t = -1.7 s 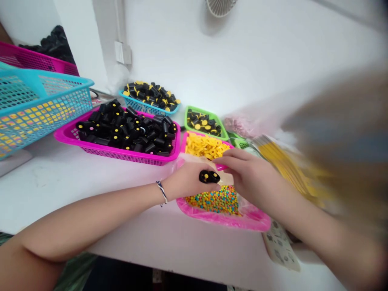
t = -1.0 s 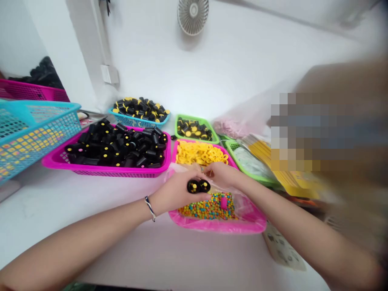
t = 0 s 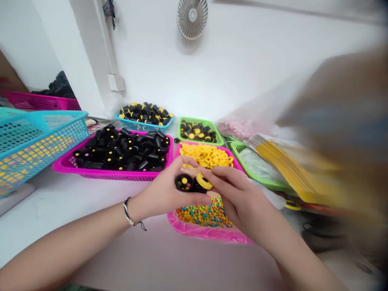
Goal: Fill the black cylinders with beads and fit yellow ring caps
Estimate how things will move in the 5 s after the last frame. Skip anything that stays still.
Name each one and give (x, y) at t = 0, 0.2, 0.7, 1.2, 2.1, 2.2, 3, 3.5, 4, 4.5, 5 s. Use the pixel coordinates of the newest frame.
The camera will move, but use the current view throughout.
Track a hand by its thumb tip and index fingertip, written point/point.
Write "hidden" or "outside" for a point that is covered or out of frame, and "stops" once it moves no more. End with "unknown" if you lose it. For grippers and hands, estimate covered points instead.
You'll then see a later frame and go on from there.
black cylinder: (201, 185) (199, 186) (198, 193) (200, 199) (197, 181) (196, 182) (199, 192) (204, 179) hidden hidden hidden
black cylinder: (184, 183) (184, 183) (185, 189) (187, 193) (180, 179) (180, 179) (183, 195) (180, 179) (196, 202) (198, 207) (192, 190)
yellow ring cap: (204, 182) (202, 184) (201, 189) (200, 196) (198, 173) (197, 173) (203, 189) (212, 179) hidden hidden hidden
left hand: (211, 200)/(200, 169) (210, 201)/(199, 169) (211, 210)/(199, 169) (210, 220)/(205, 173) (210, 192)/(195, 160) (209, 192)/(196, 159) (212, 210)/(203, 166) (209, 186)/(200, 161) (217, 215)/(207, 209) (215, 226)/(210, 215) (214, 212)/(201, 175)
right hand: (224, 191)/(200, 174) (224, 194)/(199, 174) (198, 207)/(196, 179) (201, 207)/(190, 191) (204, 197)/(205, 177) (197, 200)/(202, 175) (208, 191)/(202, 173) (210, 180)/(204, 185) (204, 125)/(207, 120) (198, 159)/(198, 156) (212, 157)/(210, 152)

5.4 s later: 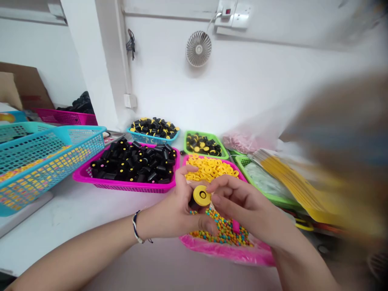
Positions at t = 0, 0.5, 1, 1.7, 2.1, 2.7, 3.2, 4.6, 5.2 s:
black cylinder: (196, 201) (197, 203) (199, 209) (195, 204) hidden hidden hidden hidden hidden
yellow ring cap: (202, 196) (198, 192) (198, 194) (200, 210) hidden hidden hidden hidden hidden
black cylinder: hidden hidden hidden hidden hidden hidden hidden (200, 182) (200, 206)
black cylinder: hidden hidden hidden hidden hidden hidden hidden (259, 185) (226, 210)
black cylinder: hidden hidden hidden hidden hidden hidden hidden (246, 208) (244, 216)
left hand: (221, 226)/(204, 176) (197, 180)/(200, 179) (199, 181)/(208, 196) (199, 215)/(210, 199) (103, 113)/(110, 101) (154, 160)/(154, 155) (143, 145)/(144, 143) (220, 189)/(226, 164) (230, 225)/(230, 203)
right hand: (213, 197)/(208, 193) (204, 224)/(202, 190) (208, 219)/(201, 190) (198, 207)/(191, 203) (206, 148)/(212, 139) (164, 157)/(164, 151) (159, 162)/(159, 157) (242, 196)/(260, 193) unknown

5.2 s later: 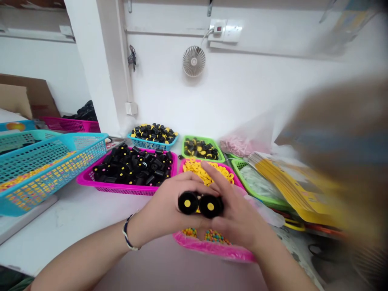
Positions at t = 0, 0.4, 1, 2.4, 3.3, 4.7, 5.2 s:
small pink scoop: hidden hidden hidden (210, 224) (202, 203) (197, 188) (204, 198)
black cylinder: (188, 203) (203, 238) (198, 215) (191, 198) (193, 203) (190, 199) (194, 210)
black cylinder: (210, 206) (226, 260) (208, 219) (201, 201) (202, 208) (200, 201) (207, 214)
black cylinder: (222, 210) (220, 214) (202, 198) (191, 184) (195, 188) (193, 186) (202, 195)
left hand: (213, 219)/(214, 200) outside/(234, 270) (212, 238)/(210, 219) (206, 217)/(202, 198) (205, 224)/(206, 203) (206, 218)/(203, 203) (212, 230)/(209, 218)

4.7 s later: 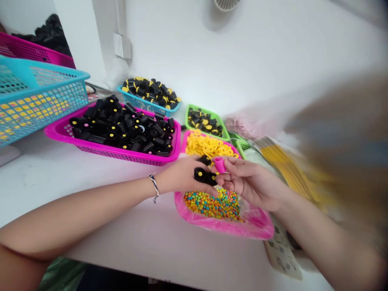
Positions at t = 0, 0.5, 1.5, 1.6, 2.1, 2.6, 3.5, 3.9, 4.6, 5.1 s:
small pink scoop: (220, 166) (223, 178) (228, 197) (234, 192) (217, 181) (219, 178) (239, 199) stops
black cylinder: (199, 175) (205, 188) (202, 182) (203, 184) (205, 186) (205, 187) (204, 192) (196, 166) stops
black cylinder: (211, 179) (221, 193) (216, 184) (216, 187) (217, 190) (217, 190) (216, 196) (212, 169) (215, 170) (215, 171)
black cylinder: (204, 161) (216, 173) (210, 167) (210, 169) (209, 170) (209, 171) (212, 176) (204, 149) (207, 145) (206, 145)
left hand: (219, 198)/(212, 180) (229, 212)/(220, 197) (226, 204)/(216, 190) (226, 206)/(216, 192) (226, 206)/(219, 189) (227, 206)/(220, 189) (225, 216)/(217, 196) (223, 185)/(213, 174) (231, 184)/(217, 172) (227, 188)/(221, 169)
right hand: (223, 164)/(219, 164) (228, 204)/(223, 208) (227, 200)/(224, 195) (232, 195)/(231, 189) (224, 180)/(214, 179) (238, 176)/(216, 175) (220, 150)/(215, 150) (240, 168)/(238, 165) (239, 180)/(231, 169) (237, 184)/(231, 173)

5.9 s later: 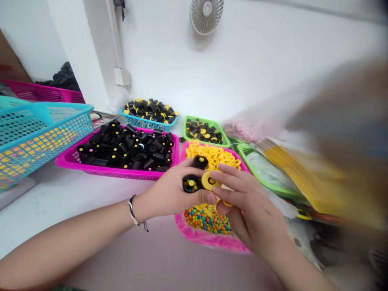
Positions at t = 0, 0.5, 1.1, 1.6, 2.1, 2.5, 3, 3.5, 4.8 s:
black cylinder: (191, 184) (193, 192) (193, 196) (193, 195) (191, 194) (194, 204) (194, 192) (192, 195) (191, 185)
black cylinder: (206, 184) (211, 194) (216, 219) (213, 207) (210, 195) (206, 199) (208, 194) (211, 197) (223, 193)
black cylinder: (200, 162) (203, 171) (211, 178) (207, 175) (201, 167) (202, 173) (199, 170) (199, 172) (199, 166)
yellow ring cap: (210, 180) (209, 189) (216, 198) (216, 195) (212, 191) (212, 200) (217, 191) (221, 195) (228, 184)
left hand: (219, 198)/(212, 186) (221, 208)/(217, 195) (222, 217)/(222, 212) (224, 217)/(215, 204) (214, 209)/(215, 198) (206, 209)/(214, 206) (218, 217)/(215, 194) (222, 215)/(216, 197) (223, 207)/(219, 190)
right hand: (222, 199)/(212, 193) (210, 209)/(205, 189) (216, 215)/(218, 193) (221, 204)/(217, 189) (220, 206)/(206, 193) (211, 200)/(207, 199) (211, 199)/(209, 183) (220, 207)/(216, 191) (229, 192)/(222, 183)

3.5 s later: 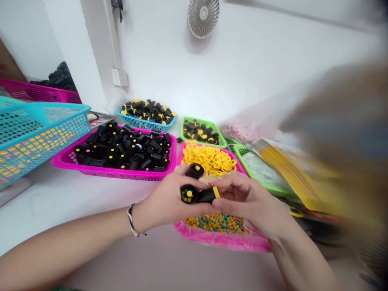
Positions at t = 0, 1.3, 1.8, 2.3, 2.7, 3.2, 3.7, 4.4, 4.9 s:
black cylinder: (189, 194) (188, 184) (186, 182) (188, 187) (190, 193) (195, 196) (204, 214) (206, 221) (200, 205)
black cylinder: (207, 196) (218, 192) (211, 190) (216, 195) (219, 201) (226, 203) (242, 224) (242, 229) (233, 212)
black cylinder: (195, 171) (195, 166) (194, 167) (197, 170) (201, 174) (203, 176) (209, 190) (210, 196) (203, 183)
yellow ring cap: (216, 193) (223, 183) (211, 177) (214, 180) (215, 185) (223, 187) (231, 205) (228, 210) (222, 200)
left hand: (217, 212)/(212, 195) (218, 205)/(214, 189) (215, 190)/(209, 190) (216, 194)/(214, 196) (218, 199)/(217, 206) (227, 203)/(219, 209) (248, 226)/(231, 229) (251, 228)/(239, 237) (248, 223)/(236, 218)
right hand: (215, 204)/(212, 190) (224, 191)/(217, 182) (211, 196)/(214, 177) (218, 202)/(218, 178) (224, 206)/(219, 187) (240, 221)/(230, 187) unknown

